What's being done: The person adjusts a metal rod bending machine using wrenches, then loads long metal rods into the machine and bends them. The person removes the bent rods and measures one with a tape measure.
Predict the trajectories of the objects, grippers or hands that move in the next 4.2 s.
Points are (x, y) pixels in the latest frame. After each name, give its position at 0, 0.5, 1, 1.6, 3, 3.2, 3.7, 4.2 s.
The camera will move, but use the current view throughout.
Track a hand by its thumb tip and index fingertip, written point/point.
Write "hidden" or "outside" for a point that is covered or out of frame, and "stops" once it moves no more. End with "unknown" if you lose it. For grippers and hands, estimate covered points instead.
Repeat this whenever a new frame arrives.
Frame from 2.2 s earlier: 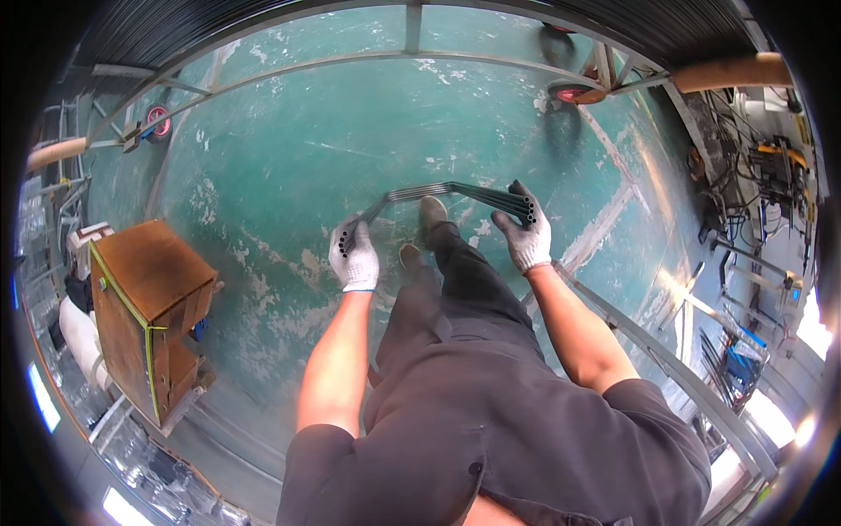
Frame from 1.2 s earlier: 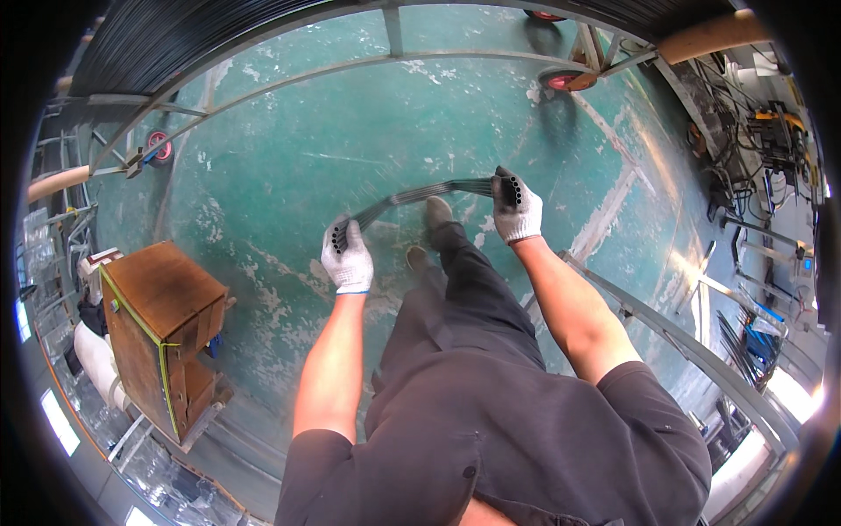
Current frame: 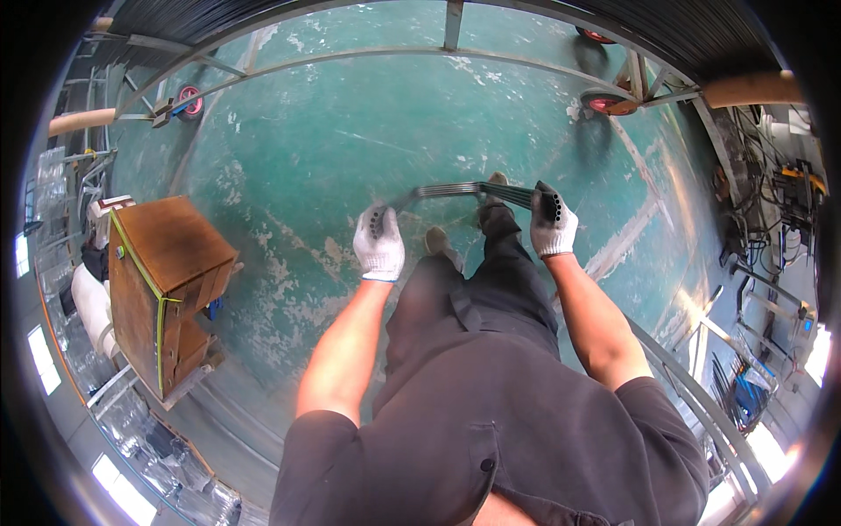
bundle of U-shaped black metal rods: (448, 189) (449, 190) (446, 191) (445, 192) (473, 164) (486, 131) (495, 88) (495, 86)
left hand: (388, 212)/(383, 206) (384, 212)/(379, 206) (386, 210)/(379, 203) (384, 206)/(378, 197) (394, 100)/(389, 99) (416, 62)/(408, 63) (434, 27)/(425, 34) (432, 21)/(417, 29)
right hand: (537, 194)/(538, 185) (533, 194)/(536, 183) (533, 196)/(534, 186) (533, 190)/(533, 182) (564, 94)/(567, 100) (578, 67)/(577, 73) (570, 41)/(569, 46) (562, 31)/(576, 38)

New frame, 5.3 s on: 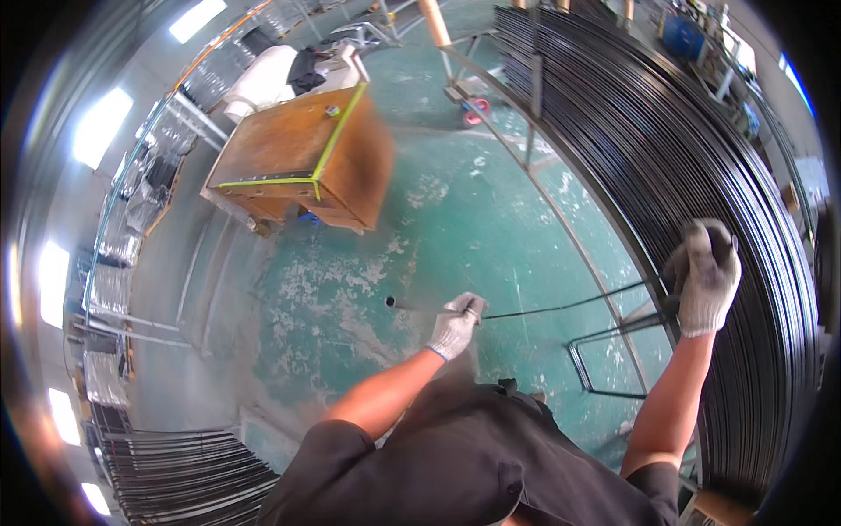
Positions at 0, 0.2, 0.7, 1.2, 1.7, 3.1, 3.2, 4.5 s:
single U-shaped black metal rod: (523, 313) (459, 273) (411, 204) (357, 160) (337, 152) (305, 107) stops
tape measure: (332, 110) (332, 110) (332, 110) (332, 110) (340, 112) (301, 100) (301, 101) (311, 108)
left hand: (480, 296)/(484, 304) (404, 214)/(418, 226) (288, 154)/(296, 157) (313, 190)/(315, 192) (302, 178)/(304, 187) (307, 114)/(322, 114) (306, 114)/(321, 114) (323, 120)/(324, 129)
right hand: (689, 224)/(687, 225) (579, 123)/(581, 112) (471, 193)/(469, 192) (357, 115)/(360, 116) (343, 125)/(347, 126) (320, 110)/(310, 110) (319, 110)/(309, 111) (318, 125)/(324, 128)

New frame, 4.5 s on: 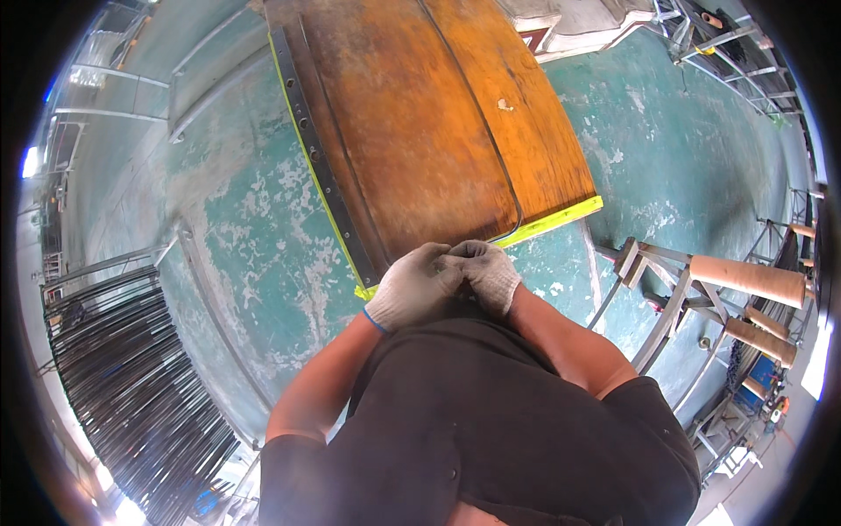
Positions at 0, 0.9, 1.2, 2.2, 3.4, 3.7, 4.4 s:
single U-shaped black metal rod: (460, 250) (459, 252) (491, 244) (479, 234) (492, 237) (491, 237) (452, 254)
tape measure: (457, 263) (323, 293) (329, 287) (334, 280) (332, 264) (333, 264) (330, 283)
left hand: (455, 271)/(446, 251) (339, 290)/(337, 294) (343, 286)/(337, 290) (347, 281)/(339, 287) (351, 265)/(341, 271) (351, 266)/(341, 271) (342, 274)/(344, 281)
right hand: (440, 259)/(444, 262) (519, 218)/(537, 207) (546, 202)/(554, 199) (537, 200)/(546, 186) (552, 196)/(557, 178) (551, 196)/(557, 179) (519, 218)/(527, 211)

